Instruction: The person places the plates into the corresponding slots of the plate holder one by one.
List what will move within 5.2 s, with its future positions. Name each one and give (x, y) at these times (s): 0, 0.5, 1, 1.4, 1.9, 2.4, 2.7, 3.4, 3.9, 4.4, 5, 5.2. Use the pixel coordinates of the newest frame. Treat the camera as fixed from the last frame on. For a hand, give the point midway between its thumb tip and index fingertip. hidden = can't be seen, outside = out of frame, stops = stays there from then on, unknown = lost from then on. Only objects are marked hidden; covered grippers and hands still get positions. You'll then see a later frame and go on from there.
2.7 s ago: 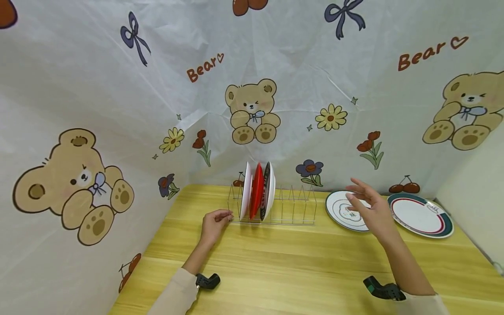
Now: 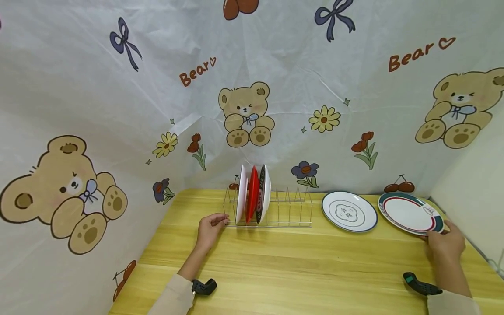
white plate with green and red rim: hidden (411, 216) (412, 214) (413, 212) (408, 193) (386, 184) (374, 183) (346, 188) (323, 195) (303, 196) (287, 191) (282, 190)

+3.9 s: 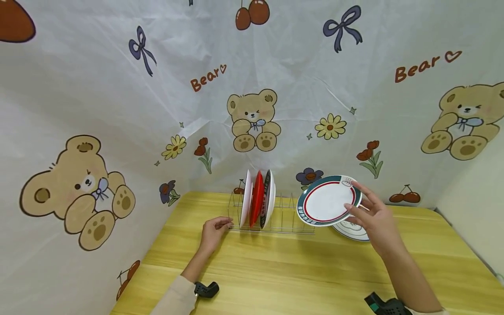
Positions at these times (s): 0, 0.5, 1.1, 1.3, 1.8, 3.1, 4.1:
white plate with green and red rim: (329, 200) (309, 201) (291, 196) (287, 195) (281, 200) stops
right hand: (353, 194) (328, 190) (303, 186) (296, 186) (285, 190) (285, 188) (341, 191)

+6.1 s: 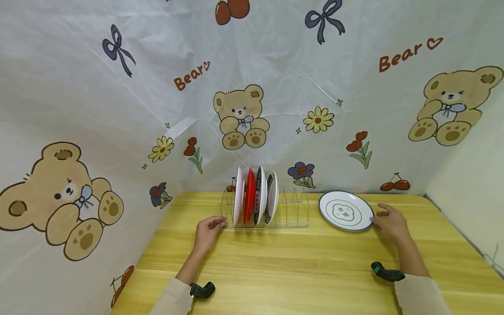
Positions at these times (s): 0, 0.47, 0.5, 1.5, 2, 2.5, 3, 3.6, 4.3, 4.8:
white plate with thin blue rim: (346, 211) (347, 211) (347, 211) (339, 211) (341, 198) (338, 193) (328, 190) (310, 190) (295, 190) (290, 188)
right hand: (381, 213) (378, 213) (378, 213) (365, 199) (370, 187) (368, 180) (357, 176) (334, 173) (313, 171) (304, 167)

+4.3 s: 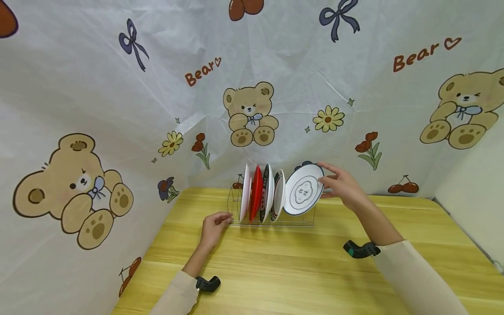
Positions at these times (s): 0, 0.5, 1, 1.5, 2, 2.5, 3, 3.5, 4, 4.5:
white plate with green and red rim: (278, 195) (278, 195) (278, 195) (278, 195) (278, 195) (278, 195) (278, 195) (286, 195) (291, 195) (292, 195)
white plate with thin blue rim: (303, 189) (298, 187) (292, 190) (288, 194) (289, 195) (289, 195) (289, 195) (297, 192) (301, 191) (302, 192)
left hand: (234, 218) (234, 217) (234, 217) (234, 218) (235, 217) (234, 216) (235, 218) (245, 231) (244, 228) (225, 197)
right hand: (322, 170) (312, 167) (299, 168) (294, 173) (294, 173) (313, 178) (317, 198) (319, 196) (324, 191) (319, 191)

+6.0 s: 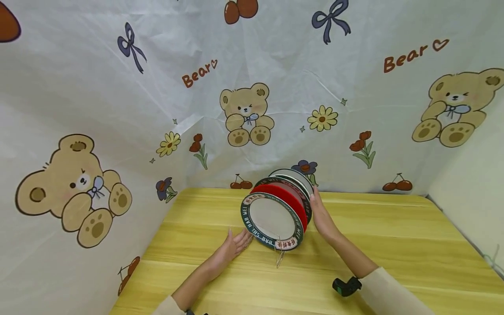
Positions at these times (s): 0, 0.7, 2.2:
white plate with thin blue rim: (294, 176) (293, 175) (283, 176)
left hand: (243, 230) (239, 197) (254, 208)
right hand: (317, 190) (317, 206) unknown

